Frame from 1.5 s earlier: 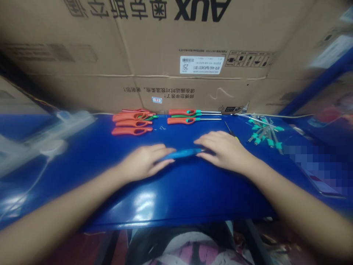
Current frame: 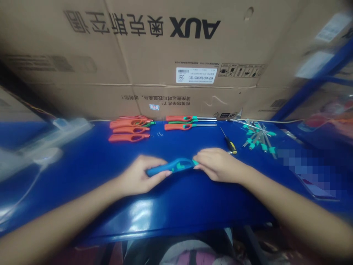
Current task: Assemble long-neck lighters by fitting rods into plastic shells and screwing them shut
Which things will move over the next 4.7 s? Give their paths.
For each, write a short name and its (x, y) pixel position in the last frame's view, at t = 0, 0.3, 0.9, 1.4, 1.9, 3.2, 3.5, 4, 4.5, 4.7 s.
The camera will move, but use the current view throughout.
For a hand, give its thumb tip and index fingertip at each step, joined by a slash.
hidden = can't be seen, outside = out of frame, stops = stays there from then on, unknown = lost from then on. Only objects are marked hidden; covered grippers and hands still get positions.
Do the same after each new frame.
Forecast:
blue long-neck lighter: (185, 163) (185, 163) (187, 163) (190, 162) (192, 163) (199, 169) stops
black and yellow screwdriver: (229, 143) (229, 143) (229, 143) (227, 139) (202, 134) (191, 149) (190, 150) (186, 152) (185, 155) (185, 155)
left hand: (170, 174)/(168, 174) (173, 166)/(162, 178) (170, 171)/(175, 161) (166, 171)/(171, 163) (170, 176)/(174, 164) (178, 180)/(181, 163) (176, 173)/(179, 170) (175, 176)/(177, 175) stops
right hand: (195, 167)/(195, 166) (194, 168)/(194, 165) (196, 163)/(199, 160) (227, 143)/(231, 139) (208, 133)/(205, 132) (204, 130)/(200, 138) (202, 130)/(199, 140) (203, 130)/(199, 140) (204, 134)/(199, 142) (203, 133)/(199, 142)

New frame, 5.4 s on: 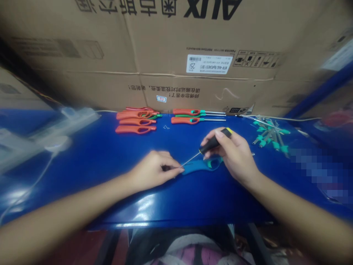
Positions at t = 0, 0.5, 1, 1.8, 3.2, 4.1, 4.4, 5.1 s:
black and yellow screwdriver: (205, 149) (205, 157) (210, 148) (209, 150) (204, 154) (200, 147) (200, 140) (203, 148)
left hand: (183, 171)/(185, 173) (186, 184)/(185, 187) (186, 179)/(185, 172) (186, 176)/(185, 176) (186, 179)/(195, 164) (187, 178)/(195, 163) (190, 176)/(198, 162) (193, 178)/(200, 164)
right hand: (215, 131)/(209, 139) (206, 160)/(204, 141) (213, 141)/(223, 126) (209, 147)/(216, 123) (200, 163)/(214, 137) (197, 160)/(200, 126) (192, 145)/(194, 125) (199, 152)/(197, 131)

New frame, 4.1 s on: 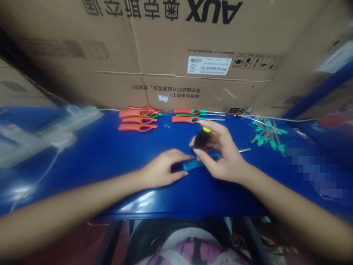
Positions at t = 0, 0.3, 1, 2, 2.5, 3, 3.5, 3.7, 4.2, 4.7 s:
black and yellow screwdriver: (199, 143) (199, 137) (202, 144) (202, 144) (200, 146) (203, 148) (199, 144) (201, 143) (199, 153) (196, 149)
right hand: (196, 155)/(199, 124) (192, 142)/(194, 122) (198, 148)/(197, 127) (207, 143)/(197, 126) (203, 146)/(192, 126) (200, 149)/(192, 134) (207, 138)/(194, 123) (201, 141)/(197, 125) (197, 161)/(189, 139) (202, 151)/(188, 135)

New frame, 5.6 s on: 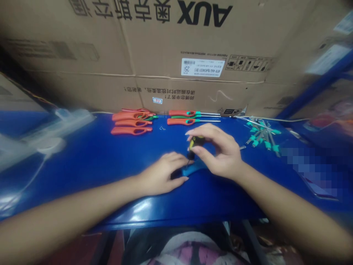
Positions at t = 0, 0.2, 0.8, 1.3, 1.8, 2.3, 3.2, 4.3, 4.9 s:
left hand: (188, 178)/(197, 164) (188, 179)/(194, 168) (188, 179)/(195, 165) (187, 179)/(196, 164) (188, 178)/(196, 165) (188, 179)/(192, 167) (187, 178)/(192, 168) (188, 178)/(195, 166) (188, 179)/(191, 169)
right hand: (195, 148)/(187, 136) (198, 153)/(192, 140) (195, 148)/(185, 129) (195, 147)/(181, 128) (194, 150)/(184, 137) (188, 158)/(184, 146) (192, 160)/(182, 144) (197, 149)/(182, 141) (188, 157)/(184, 144)

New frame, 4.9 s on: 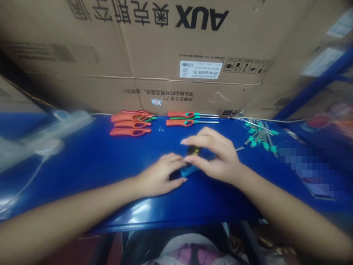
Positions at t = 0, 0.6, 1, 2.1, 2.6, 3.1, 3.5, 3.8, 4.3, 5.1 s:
black and yellow screwdriver: (192, 154) (187, 156) (189, 153) (192, 158) (190, 157) (190, 154) (192, 154) (192, 156) (190, 161) (187, 160)
right hand: (186, 158)/(181, 146) (193, 156)/(175, 147) (195, 155)/(177, 143) (185, 165)/(179, 151) (186, 161)/(179, 148) (193, 152)/(180, 144) (187, 160)/(182, 147) (185, 161)/(180, 150) (184, 167)/(177, 152) (195, 157)/(174, 154)

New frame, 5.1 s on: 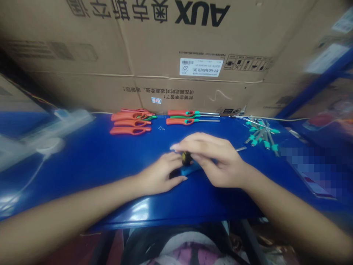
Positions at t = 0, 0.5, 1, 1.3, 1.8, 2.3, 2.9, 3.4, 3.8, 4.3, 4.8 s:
blue long-neck lighter: (199, 165) (199, 163) (198, 163) (198, 163) (199, 162) (199, 159) (188, 118) stops
black and yellow screwdriver: hidden hidden (210, 155) hidden hidden (248, 121) (240, 130) (243, 129) (241, 123) stops
left hand: (187, 179)/(193, 167) (187, 177)/(191, 167) (187, 176)/(189, 169) (187, 176)/(191, 167) (181, 174)/(189, 161) (178, 161)/(181, 157) (173, 120)/(172, 119) (176, 120)/(177, 117) (176, 121)/(178, 116) (177, 120)/(179, 117) (171, 120)/(170, 114)
right hand: (194, 155)/(173, 152) (186, 161)/(182, 155) (192, 157)/(178, 156) (182, 161)/(182, 153) (202, 138)/(198, 127) (237, 125)/(233, 122) (236, 140)/(229, 135) (236, 139)/(233, 134) (231, 136)/(231, 133) (229, 136)/(231, 131) (222, 138)/(225, 130)

